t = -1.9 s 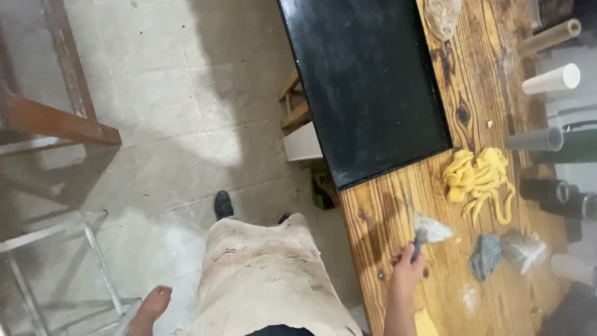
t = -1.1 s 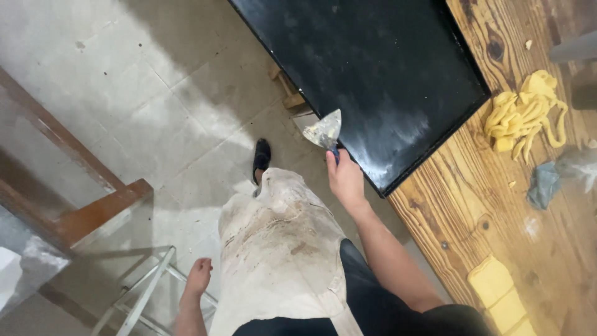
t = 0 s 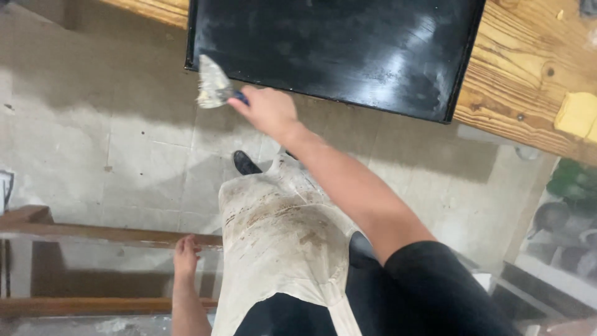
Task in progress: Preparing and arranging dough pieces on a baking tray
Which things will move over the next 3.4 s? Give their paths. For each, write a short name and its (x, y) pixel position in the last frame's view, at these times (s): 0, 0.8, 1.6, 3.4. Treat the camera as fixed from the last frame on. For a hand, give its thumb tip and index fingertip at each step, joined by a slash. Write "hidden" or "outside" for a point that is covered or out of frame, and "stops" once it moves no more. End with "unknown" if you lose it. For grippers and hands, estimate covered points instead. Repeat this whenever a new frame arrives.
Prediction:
metal scraper with blue handle: (219, 88) (272, 95) (463, 131) outside
left hand: (188, 237)/(194, 235) (190, 215)/(194, 216) (228, 197)/(230, 198) (208, 211)/(212, 209)
right hand: (229, 100)/(248, 104) (281, 112)/(295, 113) (465, 143)/(457, 160) outside

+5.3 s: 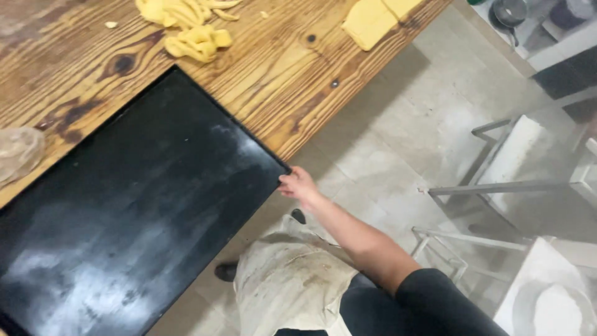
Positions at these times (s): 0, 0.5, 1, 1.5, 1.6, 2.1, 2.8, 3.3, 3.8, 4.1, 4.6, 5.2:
black baking tray: (135, 215) (218, 163) (244, 120) stops
tapered yellow dough strip: (360, 13) (360, 13) (360, 13) (360, 13) (360, 13) outside (380, 6) outside outside outside outside outside
right hand: (279, 176)/(285, 170) (353, 147)/(358, 143) (401, 174)/(390, 171) outside outside outside (407, 5)/outside outside outside outside outside outside

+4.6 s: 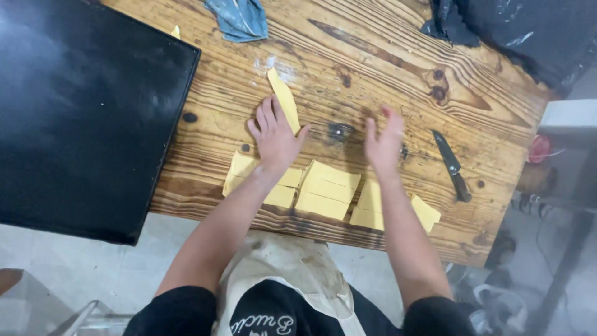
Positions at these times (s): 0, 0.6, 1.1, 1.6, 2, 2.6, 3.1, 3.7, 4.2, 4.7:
dark kitchen knife: (452, 166) (458, 155) (321, 114) (307, 105) (343, 103) (345, 109) stops
tapered yellow dough strip: (285, 101) (291, 109) (282, 112) (290, 104) (290, 134) (232, 199) (99, 301) outside outside outside
left hand: (304, 128)/(277, 97) (282, 138)/(280, 113) (299, 146)/(283, 117) (289, 122)/(282, 103) (290, 135)/(279, 122) (202, 224)/(198, 208) (94, 319)/(98, 290) outside outside outside
right hand: (369, 119)/(382, 106) (455, 171)/(460, 165) (331, 146)/(331, 116) (324, 140)/(313, 111) (334, 135)/(337, 109) (266, 183)/(263, 170) (95, 316)/(77, 319) outside outside outside

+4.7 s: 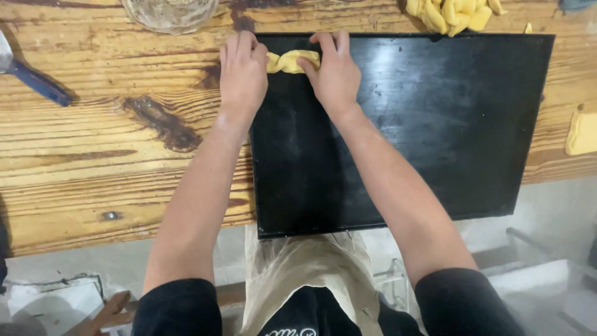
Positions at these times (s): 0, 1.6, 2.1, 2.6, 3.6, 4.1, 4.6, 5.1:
yellow dough strip: (585, 123) (585, 123) (585, 123) outside (582, 189) (416, 185) (299, 95) (298, 93)
left hand: (264, 55)/(261, 46) (271, 98)/(269, 62) unknown
right hand: (303, 57)/(311, 42) (447, 176)/(445, 163) outside outside (596, 208)/outside (425, 176)/(420, 179) (324, 92)/(324, 85) (319, 111)/(320, 85)

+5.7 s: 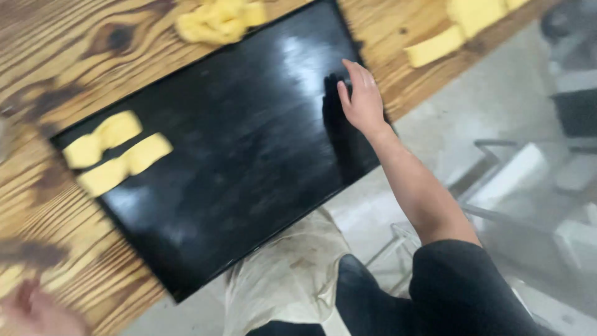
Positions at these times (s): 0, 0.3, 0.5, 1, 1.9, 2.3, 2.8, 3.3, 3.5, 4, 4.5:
yellow dough strip: (435, 47) (427, 52) (432, 52) (394, 110) (185, 199) (158, 184) (155, 181) (159, 186) stops
left hand: (58, 258)/(46, 248) (209, 254)/(196, 245) (241, 235)/(231, 226) (328, 150)/(338, 142) (163, 219)/(155, 212) (136, 203)/(113, 192) (146, 214)/(130, 193) (163, 241)/(154, 227) (201, 247)/(196, 236) (260, 252)/(248, 246) (296, 229)/(282, 224)
right hand: (342, 82)/(345, 63) (439, 35)/(436, 19) (448, 50)/(445, 33) (414, 123)/(399, 85) (172, 195)/(183, 195) (164, 184)/(162, 167) (162, 193)/(154, 183) (251, 157)/(245, 142) (378, 83)/(381, 68) outside (491, 4)/outside

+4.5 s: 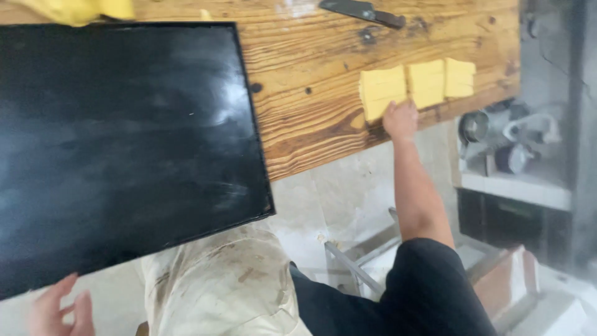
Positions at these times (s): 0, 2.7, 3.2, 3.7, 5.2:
yellow dough strip: (383, 108) hidden outside outside outside
right hand: (394, 103)/(409, 104) (71, 328)/(82, 310) outside outside outside

